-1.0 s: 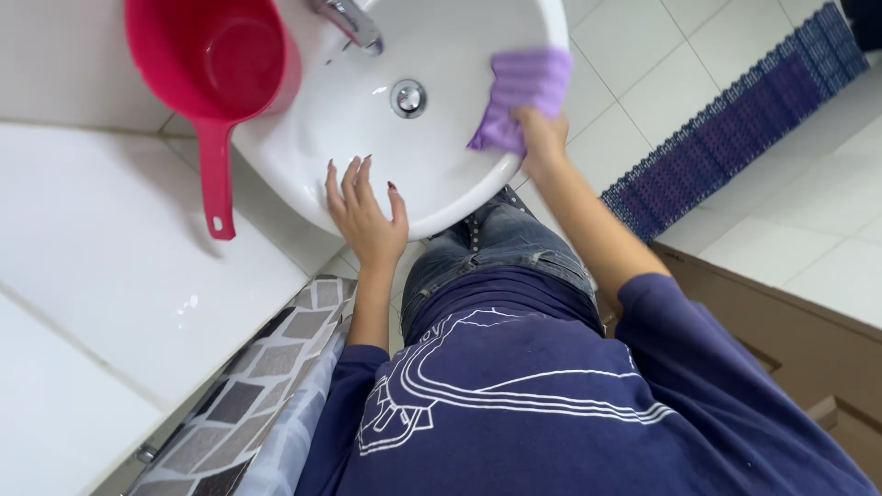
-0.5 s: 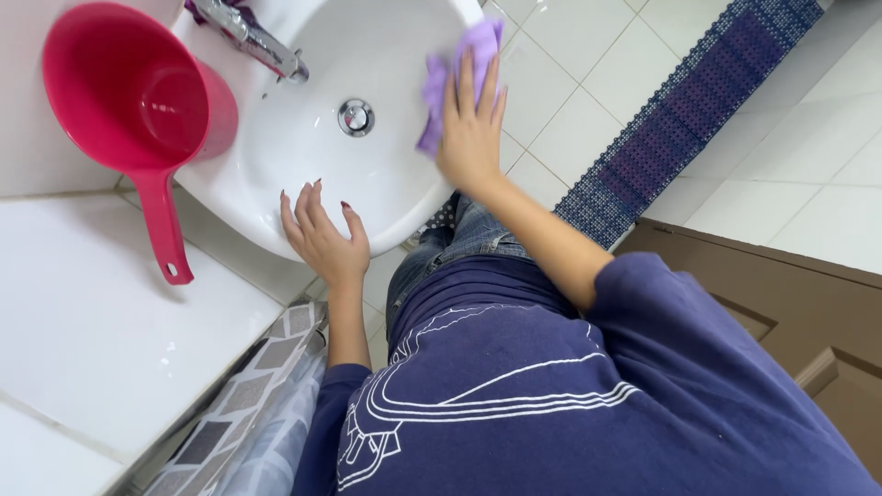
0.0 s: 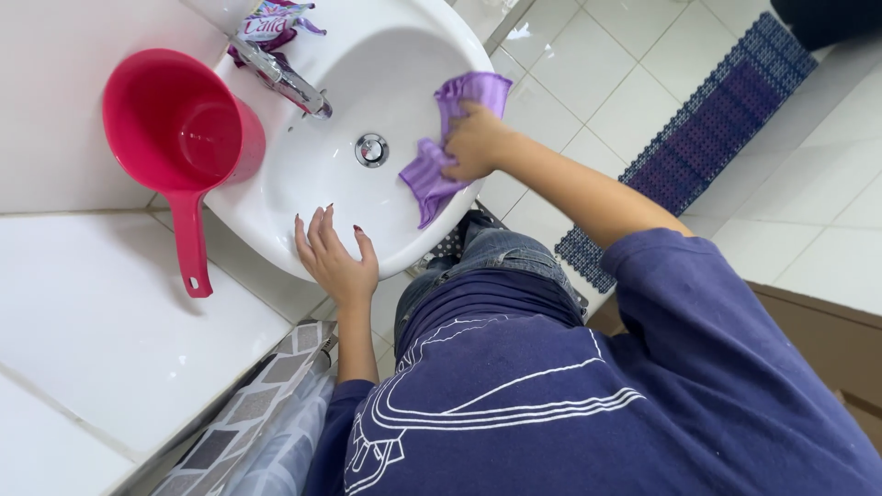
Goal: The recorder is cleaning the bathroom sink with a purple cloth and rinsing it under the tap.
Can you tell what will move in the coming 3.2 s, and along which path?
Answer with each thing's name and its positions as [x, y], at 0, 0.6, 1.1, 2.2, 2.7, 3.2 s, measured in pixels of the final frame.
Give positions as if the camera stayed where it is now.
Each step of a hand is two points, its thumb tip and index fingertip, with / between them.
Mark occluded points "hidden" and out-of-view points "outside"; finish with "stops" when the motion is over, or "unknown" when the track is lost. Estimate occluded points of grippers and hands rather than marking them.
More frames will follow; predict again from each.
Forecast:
purple cloth: [452, 145] [440, 190] [372, 226] [374, 210] [391, 116] [348, 172]
left hand: [357, 232]/[329, 209] [312, 255]/[290, 236] [334, 244]/[310, 222] [413, 228]/[330, 195] [374, 204]/[335, 169] [361, 200]/[306, 187]
right hand: [437, 180]/[460, 167] [453, 228]/[428, 197] [370, 263]/[342, 243] [373, 196]/[341, 160] [414, 92]/[421, 63] [368, 120]/[332, 145]

